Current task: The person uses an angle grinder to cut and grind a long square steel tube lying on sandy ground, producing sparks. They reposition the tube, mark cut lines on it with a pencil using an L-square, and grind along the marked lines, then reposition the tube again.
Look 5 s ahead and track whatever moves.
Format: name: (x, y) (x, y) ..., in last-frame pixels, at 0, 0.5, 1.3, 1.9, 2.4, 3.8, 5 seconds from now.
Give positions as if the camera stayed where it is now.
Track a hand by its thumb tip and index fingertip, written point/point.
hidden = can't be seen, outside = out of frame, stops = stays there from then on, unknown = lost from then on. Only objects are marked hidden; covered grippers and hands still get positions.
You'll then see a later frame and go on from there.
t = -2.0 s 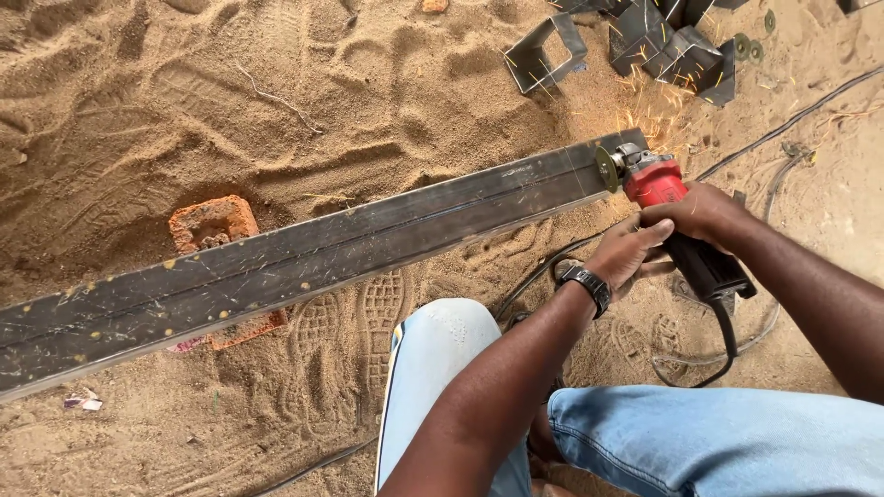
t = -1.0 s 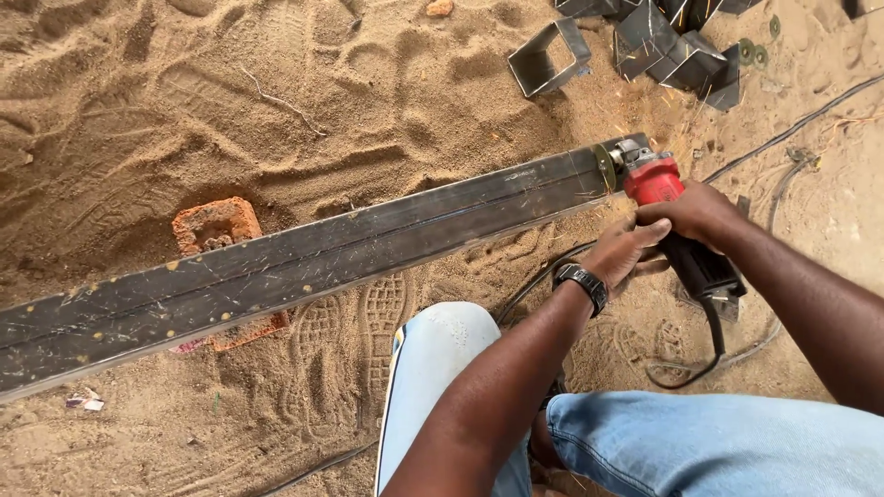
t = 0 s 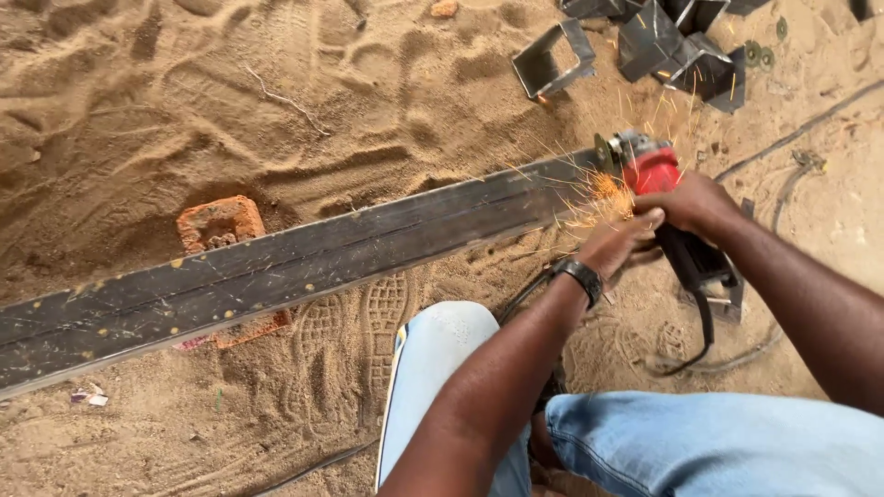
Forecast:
red and black angle grinder: (666, 202) (665, 199) (691, 244) (682, 273) (666, 274) (670, 269) (670, 261)
left hand: (660, 213)/(662, 209) (662, 211)/(653, 189) (712, 279)/(673, 226) (705, 291)/(677, 257) (695, 289)/(655, 250) (696, 284)/(662, 255) (690, 269)/(666, 249)
right hand: (641, 208)/(659, 204) (640, 207)/(668, 184) (668, 248)/(692, 221) (661, 260)/(665, 252) (644, 261)/(653, 255) (646, 256)/(651, 261) (642, 249)/(647, 254)

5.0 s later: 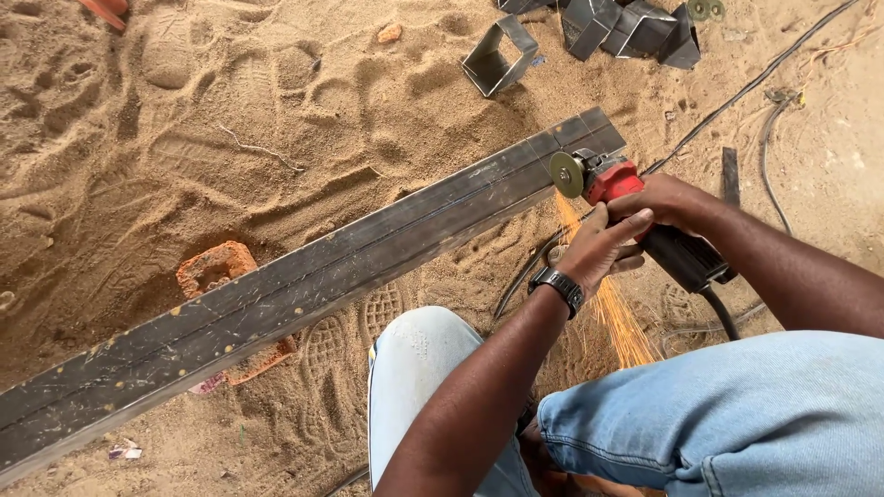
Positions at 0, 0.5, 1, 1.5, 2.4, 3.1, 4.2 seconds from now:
left hand: (647, 216)/(631, 204) (646, 212)/(629, 201) (644, 214)/(628, 205) (642, 212)/(625, 202) (642, 209)/(626, 198) (636, 206)/(618, 194) (629, 204)/(615, 192)

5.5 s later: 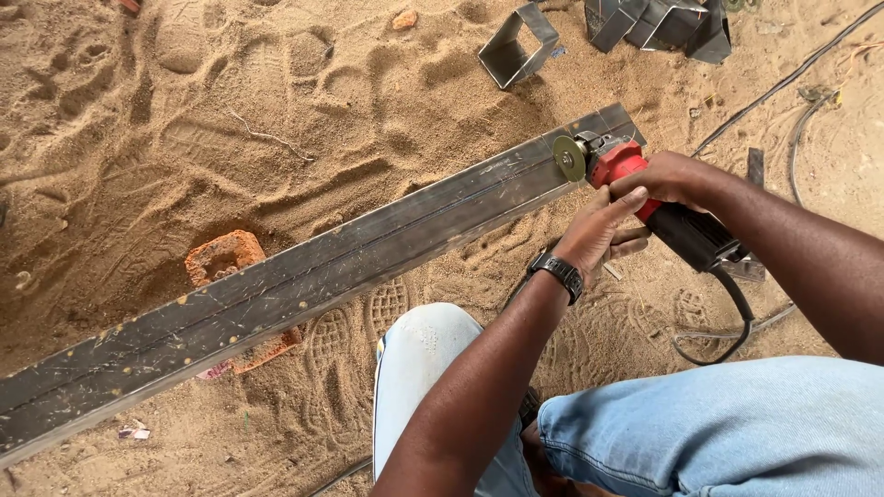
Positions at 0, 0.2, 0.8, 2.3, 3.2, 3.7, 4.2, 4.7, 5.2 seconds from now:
red and black angle grinder: (644, 193) (644, 193) (641, 193) (634, 184) (630, 187) (625, 187) (621, 179) (622, 180) (618, 169)
left hand: (642, 194)/(631, 182) (640, 194)/(631, 180) (638, 195)/(629, 182) (627, 186)/(624, 175) (624, 188)/(623, 179) (617, 186)/(617, 176) (607, 181)/(604, 168) (615, 182)/(610, 170) (602, 185)/(596, 200)
right hand: (615, 193)/(630, 196) (616, 192)/(631, 194) (612, 191)/(627, 193) (603, 182)/(619, 180) (597, 185)/(619, 185) (596, 182)/(613, 186) (589, 177)/(613, 174) (589, 184)/(610, 179) (589, 170)/(608, 163)

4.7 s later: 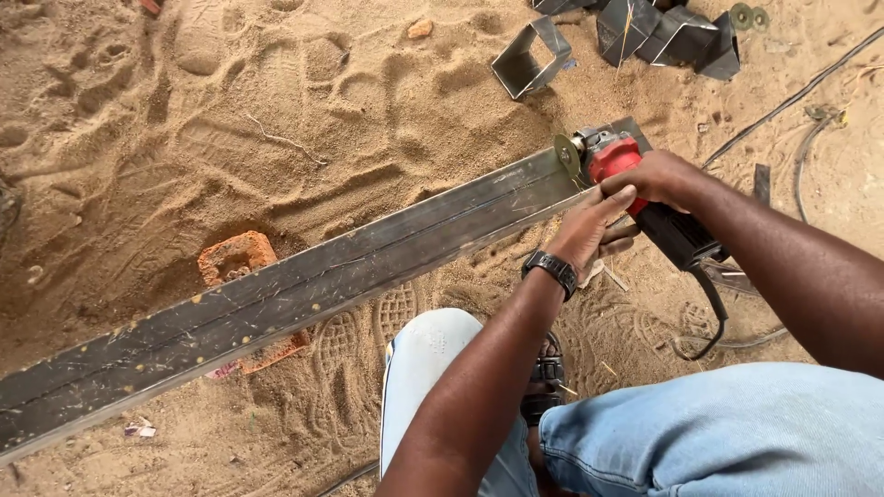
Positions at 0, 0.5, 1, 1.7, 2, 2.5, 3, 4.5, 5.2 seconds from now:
red and black angle grinder: (638, 191) (634, 179) (702, 210) (663, 288) (714, 271) (724, 356) (716, 365) (766, 442) (799, 367)
long square steel tube: (348, 264) (348, 264) (348, 264) (348, 264) (348, 264) (369, 263) (369, 265) (398, 244) (388, 214)
left hand: (631, 192)/(626, 180) (617, 195)/(610, 210) (713, 324)/(694, 279) (679, 382)/(709, 378) (648, 322)/(637, 266) (475, 264)/(460, 177) (471, 267)/(463, 191) (442, 262)/(422, 200) (429, 196)/(424, 160)
right hand: (604, 193)/(625, 189) (604, 179)/(624, 173) (680, 191)/(686, 190) (636, 286)/(644, 292) (691, 280)/(691, 267) (712, 370)/(711, 357) (700, 371)/(704, 362) (642, 399)/(678, 382) (635, 248)/(625, 232)

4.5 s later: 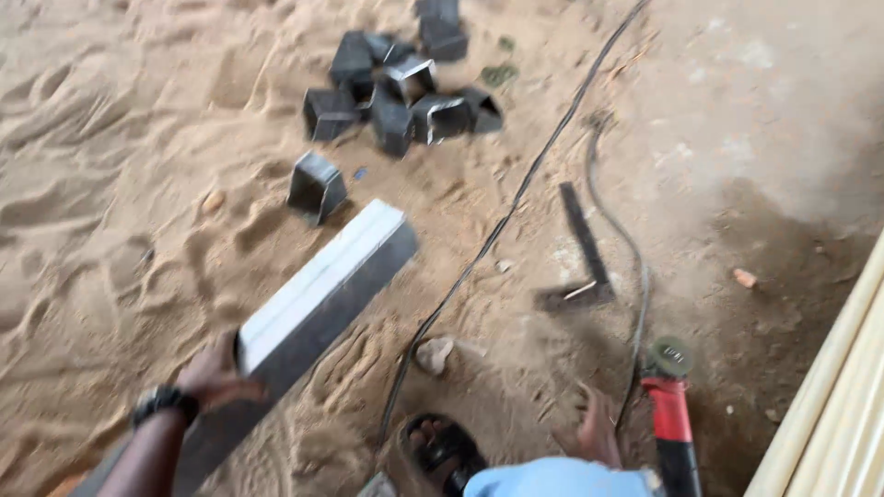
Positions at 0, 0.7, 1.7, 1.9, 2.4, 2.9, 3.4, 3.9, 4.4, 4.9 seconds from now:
red and black angle grinder: (671, 421) (613, 359) stops
long square steel tube: (242, 380) (214, 363) (251, 345) (254, 348) (242, 364) (223, 345) (174, 407) (162, 406) stops
dark metal L-square: (591, 262) (591, 262) (591, 262) (591, 262) (591, 262) (591, 262) (573, 243) (570, 251) stops
left hand: (265, 388)/(238, 333) (214, 340)/(229, 297) (246, 333)/(250, 319) (245, 335)/(252, 326) (246, 335)/(250, 320) (221, 313)/(197, 298) (213, 327)/(184, 318) (206, 329)/(182, 320) (206, 331)/(179, 323) (205, 329)/(174, 325)
right hand: (557, 417)/(587, 383) (438, 292)/(444, 272) (388, 220)/(388, 233) (411, 207)/(395, 235) (420, 211)/(399, 242) (533, 272)/(537, 270) (573, 273)/(587, 258) (566, 291)/(595, 300) (578, 294)/(613, 298) (578, 281)/(603, 288)

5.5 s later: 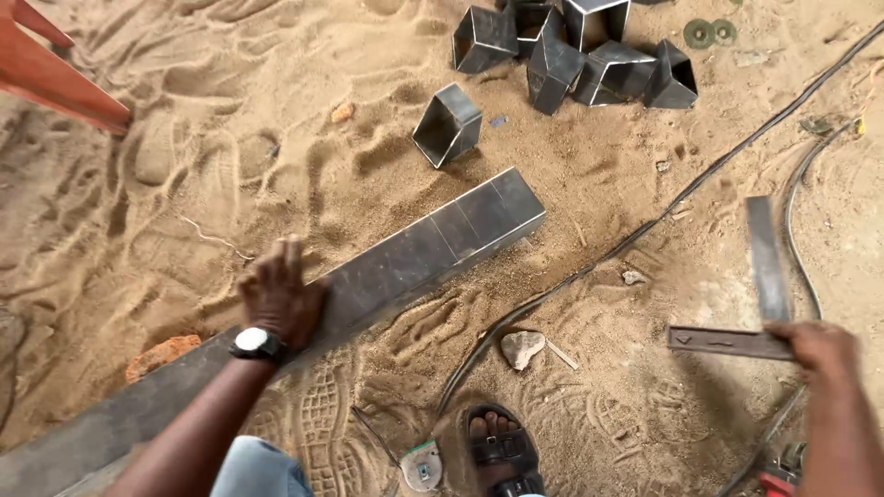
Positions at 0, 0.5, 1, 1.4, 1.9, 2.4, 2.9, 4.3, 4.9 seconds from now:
dark metal L-square: (773, 301) (707, 300) (514, 216) (529, 200) (527, 193) (530, 186) (526, 185) (518, 196) (516, 195)
white marking pencil: (737, 326) (737, 326) (737, 326) (737, 326) (737, 326) (737, 326) (737, 326) (567, 214) (564, 213)
left hand: (327, 274)/(292, 240) (590, 336)/(598, 347) (456, 283)/(460, 282) (457, 268)/(448, 266) (456, 255)/(451, 257) (457, 254)/(452, 256) (457, 253)/(451, 255) (450, 260)/(447, 263) (447, 260)/(445, 263)
right hand: (771, 328)/(785, 339) (674, 281)/(680, 287) (518, 262)/(519, 251) (518, 289)/(518, 279) (523, 308)/(520, 301) (521, 314)/(517, 301) (515, 315)/(523, 305) (510, 239)/(507, 237) (532, 232)/(533, 238)

